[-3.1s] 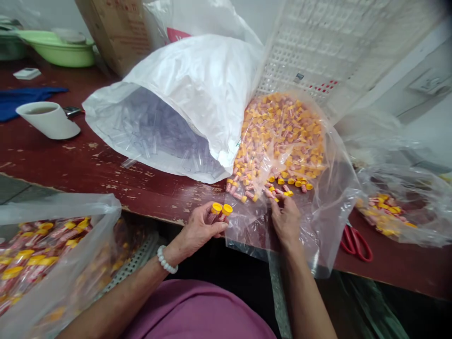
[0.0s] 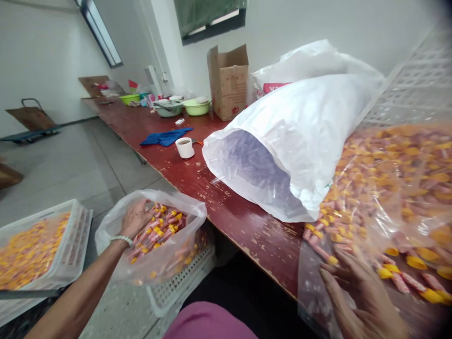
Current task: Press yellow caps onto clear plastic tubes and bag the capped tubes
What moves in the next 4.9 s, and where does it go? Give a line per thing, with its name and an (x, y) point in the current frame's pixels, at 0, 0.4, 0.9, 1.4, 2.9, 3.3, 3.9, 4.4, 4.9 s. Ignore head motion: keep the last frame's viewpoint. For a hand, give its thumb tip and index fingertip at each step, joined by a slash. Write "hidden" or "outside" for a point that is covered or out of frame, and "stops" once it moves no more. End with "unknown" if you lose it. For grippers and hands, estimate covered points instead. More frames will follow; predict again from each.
bunch of clear plastic tubes: hidden hidden hidden hidden (265, 229) (275, 251) (280, 253) (290, 264) (294, 268)
yellow cap with pink stem: hidden hidden hidden hidden (432, 294) (303, 257) (292, 255) (295, 251) (314, 272)
left hand: (156, 210)/(153, 205) (222, 181)/(222, 175) (215, 177)/(223, 172) (227, 173)/(233, 173) (281, 243)/(274, 231) (292, 270)/(291, 260) (301, 272)/(293, 263) (305, 272)/(299, 262) (319, 292)/(312, 277)
right hand: (326, 274)/(338, 250) (278, 225)/(273, 214) (269, 195)/(273, 189) (268, 204)/(270, 193) (427, 281)/(428, 275) (318, 272)/(304, 243) (277, 278)/(295, 248) (388, 279)/(405, 264) (359, 285)/(345, 267)

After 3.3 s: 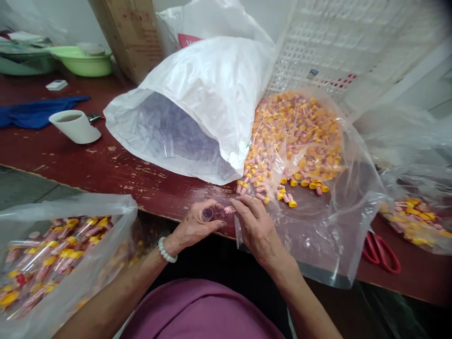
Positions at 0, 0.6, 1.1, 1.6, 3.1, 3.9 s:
bunch of clear plastic tubes: (210, 214) (214, 214) (222, 219) (226, 220) (233, 217) (224, 221)
yellow cap with pink stem: (230, 209) (223, 211) (225, 207) (239, 216) hidden hidden
yellow cap with pink stem: hidden hidden hidden hidden (264, 198) (229, 206)
left hand: (225, 222)/(224, 215) (229, 221)/(225, 216) (232, 219)/(229, 214) (243, 228)/(239, 220) (247, 229)/(242, 222) (233, 231)/(235, 222)
right hand: (241, 215)/(228, 198) (215, 235)/(224, 205) (278, 200)/(285, 186) (263, 211)/(255, 203) (262, 202)/(267, 195) (213, 245)/(215, 206)

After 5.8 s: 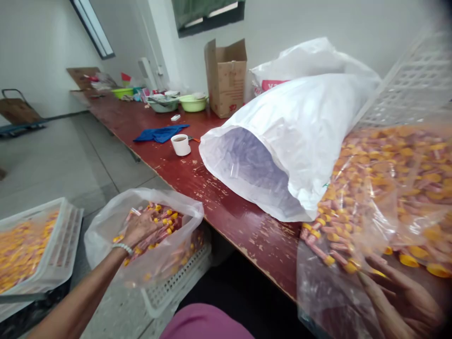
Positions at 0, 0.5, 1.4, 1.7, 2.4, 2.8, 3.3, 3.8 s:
bunch of clear plastic tubes: hidden hidden (255, 208) (275, 233) (309, 276) (297, 253) (305, 274) (322, 300)
yellow cap with pink stem: hidden hidden hidden hidden hidden hidden (353, 291) (343, 311)

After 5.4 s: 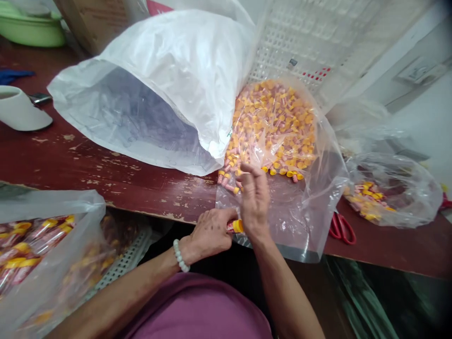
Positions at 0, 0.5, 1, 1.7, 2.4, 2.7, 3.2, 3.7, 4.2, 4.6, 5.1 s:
bunch of clear plastic tubes: hidden hidden hidden hidden (128, 141) (121, 141) (169, 161) (186, 172) (197, 180) (192, 178) (186, 183)
right hand: (250, 178)/(245, 165) (260, 185)/(258, 183) (240, 183)/(241, 180) (250, 187)/(250, 183) (250, 188)/(251, 182) (264, 186)/(266, 175) (186, 168)/(188, 158) (203, 174)/(204, 174) (191, 186)/(196, 172) (177, 186)/(187, 171) (178, 188)/(188, 178)

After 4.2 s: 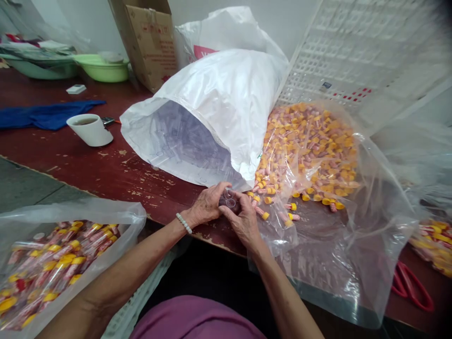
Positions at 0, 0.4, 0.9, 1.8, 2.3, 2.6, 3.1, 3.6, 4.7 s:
bunch of clear plastic tubes: (228, 200) (224, 198) (217, 201) (222, 204) (209, 210) (214, 212) (219, 205) (224, 211) (231, 228)
left hand: (228, 206)/(232, 188) (226, 207)/(225, 174) (217, 210)/(213, 196) (195, 208)/(197, 200) (198, 205)/(192, 197) (214, 227)/(220, 210) (224, 215)/(225, 191) (231, 230)/(238, 200) (238, 237)/(243, 223)
right hand: (223, 206)/(228, 192) (210, 205)/(219, 190) (210, 206)/(219, 196) (214, 204)/(225, 194) (207, 208)/(214, 200) (211, 207)/(216, 197) (216, 206)/(219, 194) (223, 206)/(233, 188) (279, 223)/(282, 208)

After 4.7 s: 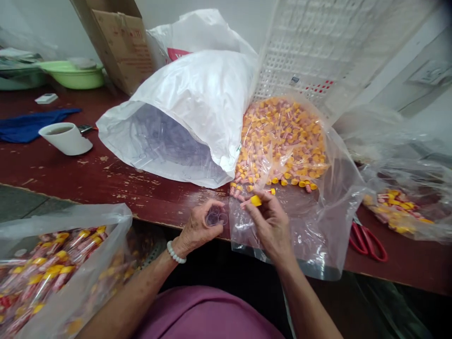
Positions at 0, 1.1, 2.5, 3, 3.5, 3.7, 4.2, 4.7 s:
bunch of clear plastic tubes: (214, 216) (216, 209) (217, 208) (221, 216) (232, 227) (233, 228) (215, 214) (209, 212)
yellow cap with pink stem: (254, 202) (225, 203) (223, 204) hidden hidden hidden hidden hidden
yellow cap with pink stem: hidden hidden hidden (283, 198) (242, 220) (243, 223) (225, 208) (217, 205)
left hand: (220, 223)/(224, 209) (228, 223)/(224, 215) (226, 224)/(226, 216) (224, 224)/(230, 211) (232, 234)/(241, 222) (229, 236)/(239, 224) (218, 225)/(224, 211) (216, 222)/(216, 206)
right hand: (253, 204)/(256, 191) (270, 199)/(271, 193) (268, 197)/(266, 187) (280, 194)/(280, 192) (241, 223)/(240, 206) (254, 221)/(241, 214) (277, 203)/(270, 199) (236, 204)/(235, 193)

